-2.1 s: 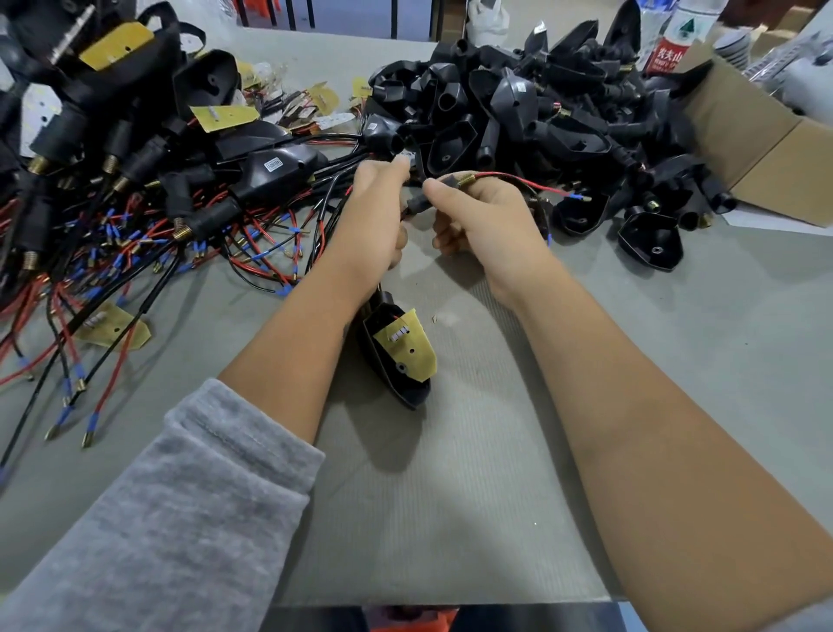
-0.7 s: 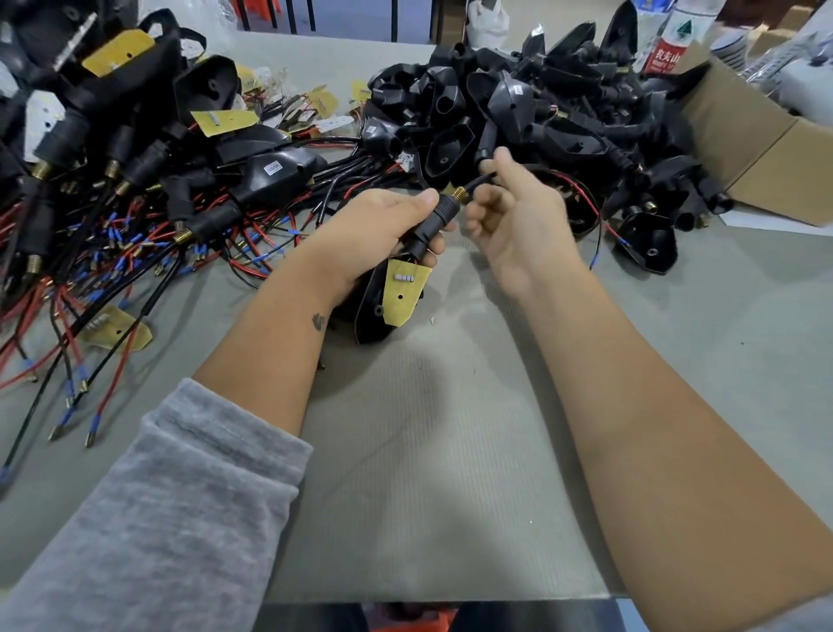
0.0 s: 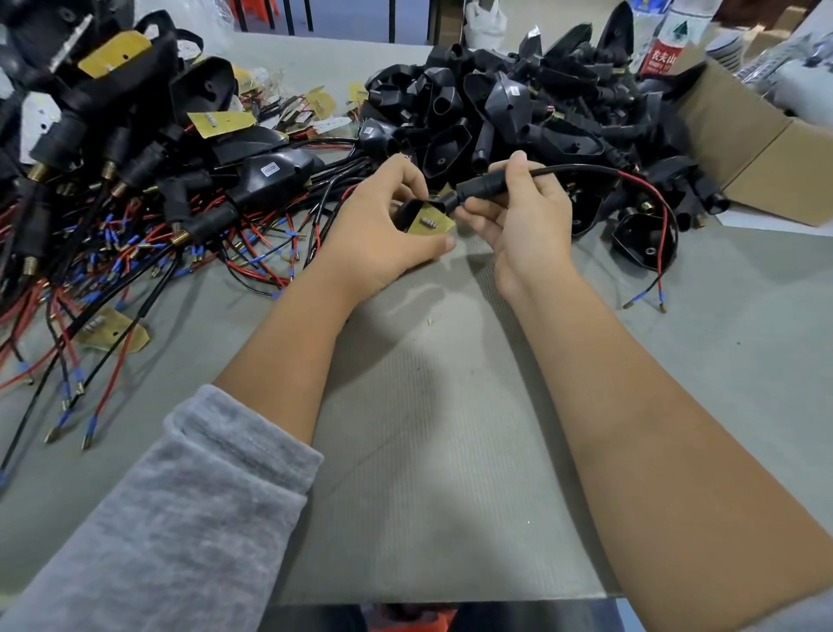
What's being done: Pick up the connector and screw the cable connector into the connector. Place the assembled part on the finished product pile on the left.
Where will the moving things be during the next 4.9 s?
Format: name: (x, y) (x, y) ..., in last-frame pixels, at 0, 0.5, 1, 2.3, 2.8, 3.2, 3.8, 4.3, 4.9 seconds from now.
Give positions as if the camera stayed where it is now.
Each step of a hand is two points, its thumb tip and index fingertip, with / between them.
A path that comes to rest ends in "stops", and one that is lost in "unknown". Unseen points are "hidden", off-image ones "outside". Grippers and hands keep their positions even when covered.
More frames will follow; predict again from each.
black turn signal assembly with wires: (427, 216) (424, 196) (413, 185) (413, 188) (378, 177) (367, 164) (339, 154) (248, 74) (239, 116)
left hand: (453, 238)/(423, 203) (424, 220)/(406, 185) (400, 180)/(415, 185) (398, 181)/(377, 197) (371, 171)/(350, 155) (349, 147)/(343, 141) (353, 165)/(386, 191) (271, 157)/(282, 145) (194, 152)/(171, 99)
right hand: (516, 159)/(489, 174) (529, 167)/(504, 175) (512, 163)/(488, 168) (456, 187)/(485, 168) (525, 167)/(484, 168) (498, 172)/(487, 186) (473, 177)/(468, 179) (290, 207)/(282, 192) (331, 211)/(319, 197)

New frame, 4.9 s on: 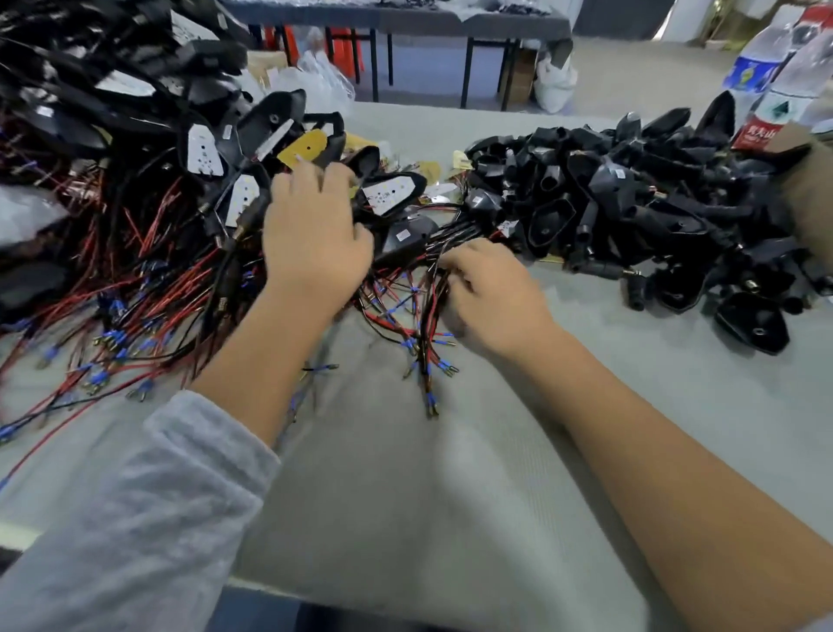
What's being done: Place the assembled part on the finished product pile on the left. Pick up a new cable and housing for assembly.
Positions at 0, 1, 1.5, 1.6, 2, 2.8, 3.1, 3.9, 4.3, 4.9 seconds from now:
red and black cable with LED board: hidden (551, 323) (475, 304) (463, 299) (509, 292) (523, 285) (541, 284) (545, 266) (555, 264) (578, 266)
left hand: (353, 223)/(342, 182) (507, 261)/(504, 284) (477, 233)/(500, 227) (483, 233)/(508, 229) (533, 276)/(552, 282) (557, 269)/(563, 291) (534, 282)/(547, 304) (517, 232)/(518, 292) (510, 267)/(497, 298) (522, 266)/(525, 271)
right hand: (451, 273)/(438, 258) (531, 296)/(529, 264) (530, 271)/(525, 269) (549, 252)/(543, 248) (602, 244)/(592, 251) (584, 245)/(570, 244) (648, 231)/(631, 227) (616, 234)/(599, 243) (635, 237)/(616, 237) (605, 255)/(591, 256)

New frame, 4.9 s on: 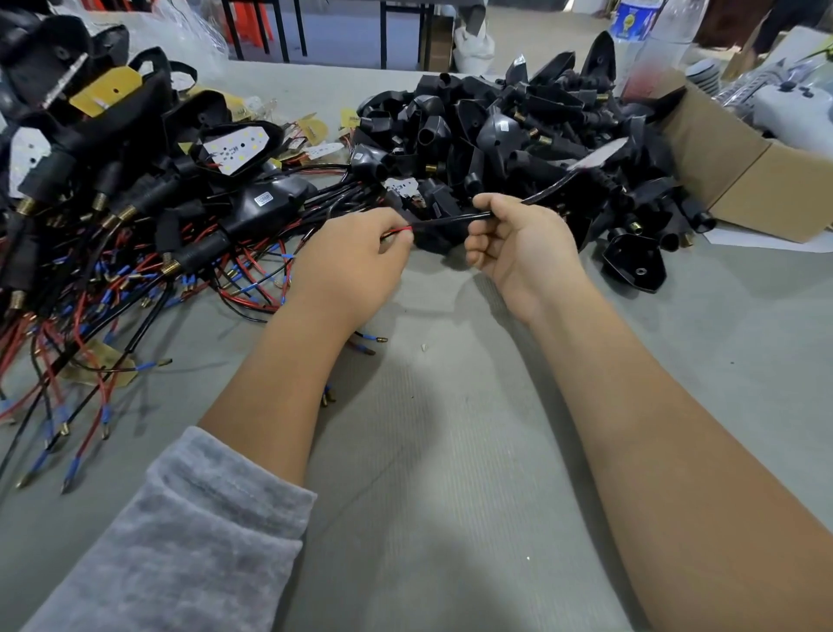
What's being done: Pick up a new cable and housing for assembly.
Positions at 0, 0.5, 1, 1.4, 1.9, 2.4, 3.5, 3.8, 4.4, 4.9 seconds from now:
red and black cable with LED board: (462, 219) (516, 210) (525, 200) (518, 199) (553, 187) (571, 182) (539, 200) (543, 210) (546, 216) (534, 212)
black plastic lamp housing: hidden (432, 251) (432, 251) (432, 251) (429, 245) (432, 228) (425, 197) (425, 194) (430, 202) (446, 201)
left hand: (401, 224)/(409, 231) (422, 263)/(415, 263) (423, 220)/(433, 222) (403, 223)/(412, 213) (407, 256)/(406, 221) (413, 232)/(404, 212) (392, 209)/(388, 183) (399, 207)/(393, 183) (408, 213)/(405, 187) (410, 201)/(427, 194)
right hand: (490, 205)/(473, 206) (453, 205)/(445, 228) (510, 179)/(484, 197) (437, 215)/(423, 224) (489, 193)/(470, 205) (512, 176)/(496, 191) (454, 217)/(449, 213) (460, 214)/(460, 205) (461, 214)/(466, 202) (441, 218)/(448, 207)

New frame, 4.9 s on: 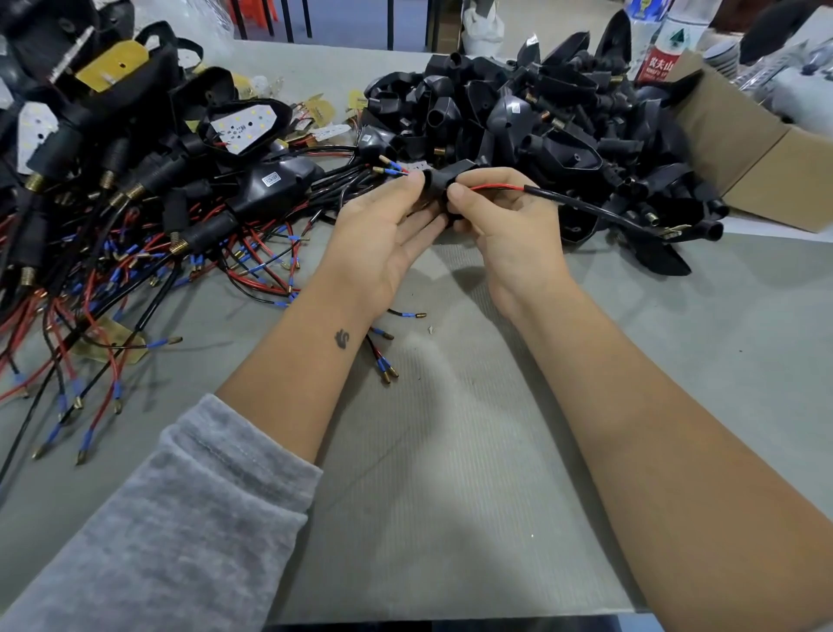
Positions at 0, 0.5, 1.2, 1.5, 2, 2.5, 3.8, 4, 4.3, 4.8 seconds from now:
red and black cable with LED board: (544, 194) (480, 186) (445, 186) (425, 189) (362, 173) (330, 177) (269, 173) (267, 173) (274, 181) (289, 188)
black plastic lamp housing: (456, 181) (431, 182) (422, 184) (445, 196) (411, 162) (395, 172) (447, 194) (449, 194) (453, 201) (448, 203)
left hand: (419, 182)/(435, 175) (348, 181)/(376, 183) (339, 169)/(373, 157) (393, 176)/(412, 166) (333, 164)/(355, 166) (317, 170)/(340, 171) (364, 165)/(397, 172) (363, 165)/(397, 173) (380, 176)/(410, 185) (378, 175)/(392, 189)
right hand: (450, 200)/(457, 188) (508, 174)/(490, 187) (486, 184)/(493, 184) (465, 184)/(470, 190) (425, 229)/(442, 217) (516, 175)/(510, 176) (462, 190)/(461, 228) (461, 189)/(464, 221) (460, 186)/(479, 208) (461, 189)/(446, 205)

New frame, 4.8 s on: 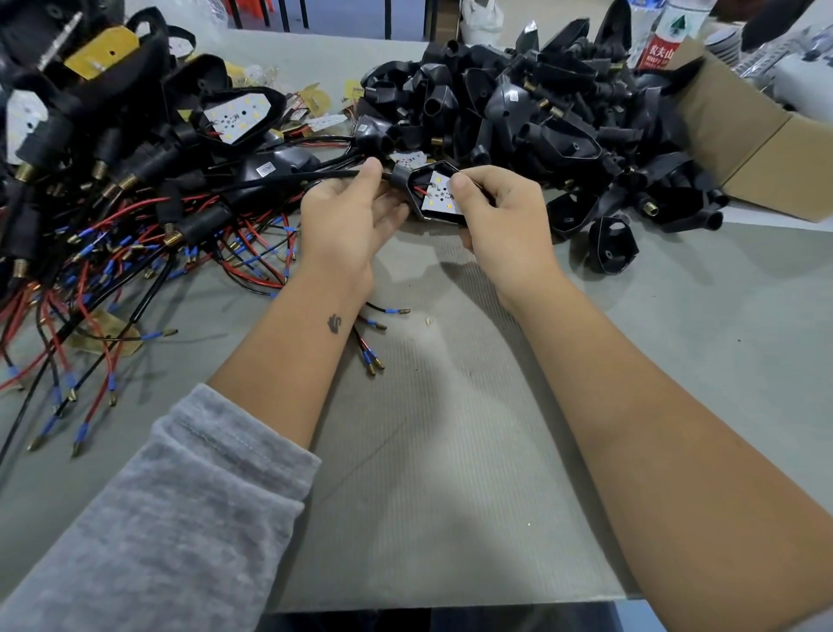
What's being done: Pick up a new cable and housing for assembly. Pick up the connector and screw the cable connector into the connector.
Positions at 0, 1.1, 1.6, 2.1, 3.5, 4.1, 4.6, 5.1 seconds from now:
red and black cable with LED board: (284, 179) (437, 168) (409, 181) (378, 209) (396, 312) (392, 318) stops
black plastic lamp housing: (445, 193) (447, 310) (465, 316) (481, 343) (432, 469) stops
black connector stem with brass thread: hidden hidden (510, 198) (510, 198) (464, 222) (483, 173) (498, 175) (486, 175)
left hand: (374, 165)/(388, 179) (471, 225)/(468, 262) (379, 171)/(396, 179) (325, 169)/(350, 165) (397, 218)/(406, 206) (428, 195)/(441, 194) (437, 198)/(446, 195) (428, 187)/(434, 199)
right hand: (458, 179)/(443, 196) (444, 183)/(433, 210) (429, 218)/(428, 239) (417, 251)/(427, 272) (468, 235)/(469, 206) (479, 181)/(485, 165) (510, 167)/(501, 172) (495, 167)/(488, 170)

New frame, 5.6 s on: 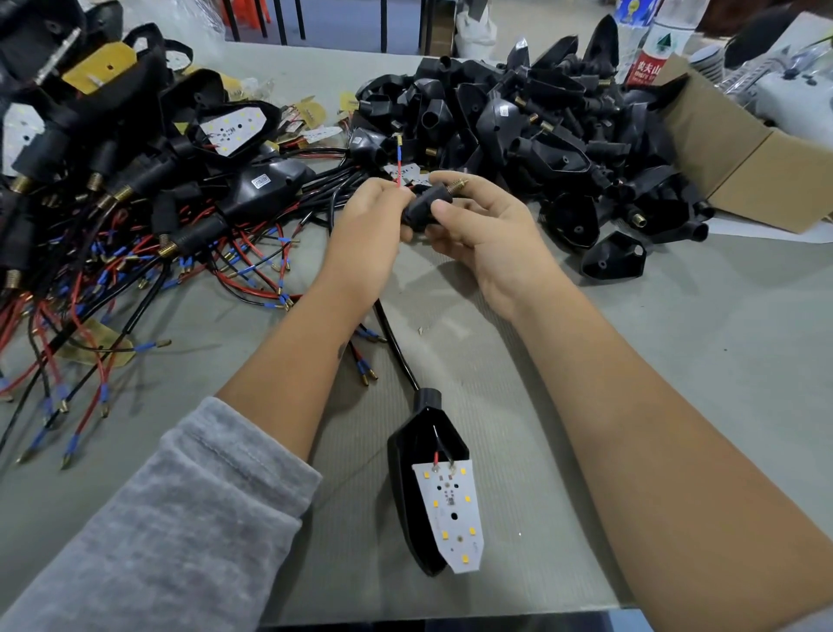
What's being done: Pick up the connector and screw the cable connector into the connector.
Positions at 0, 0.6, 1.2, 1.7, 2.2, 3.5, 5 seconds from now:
red and black cable with LED board: (389, 332) (390, 329) (394, 323) (426, 320) (436, 315) (430, 315) (421, 314)
black connector stem with brass thread: (428, 206) (425, 205) (424, 212) (442, 207) (461, 198) (456, 198) (434, 200)
left hand: (400, 191)/(413, 203) (393, 195)/(408, 205) (366, 170)/(394, 177) (374, 193)/(393, 188) (391, 216)/(419, 196) (400, 197)/(411, 203) (395, 187)/(405, 208)
right hand: (433, 211)/(428, 183) (453, 181)/(424, 180) (454, 194)/(435, 193) (473, 198)/(455, 193) (490, 194)/(475, 187) (485, 193)/(470, 185) (464, 197)/(450, 189)

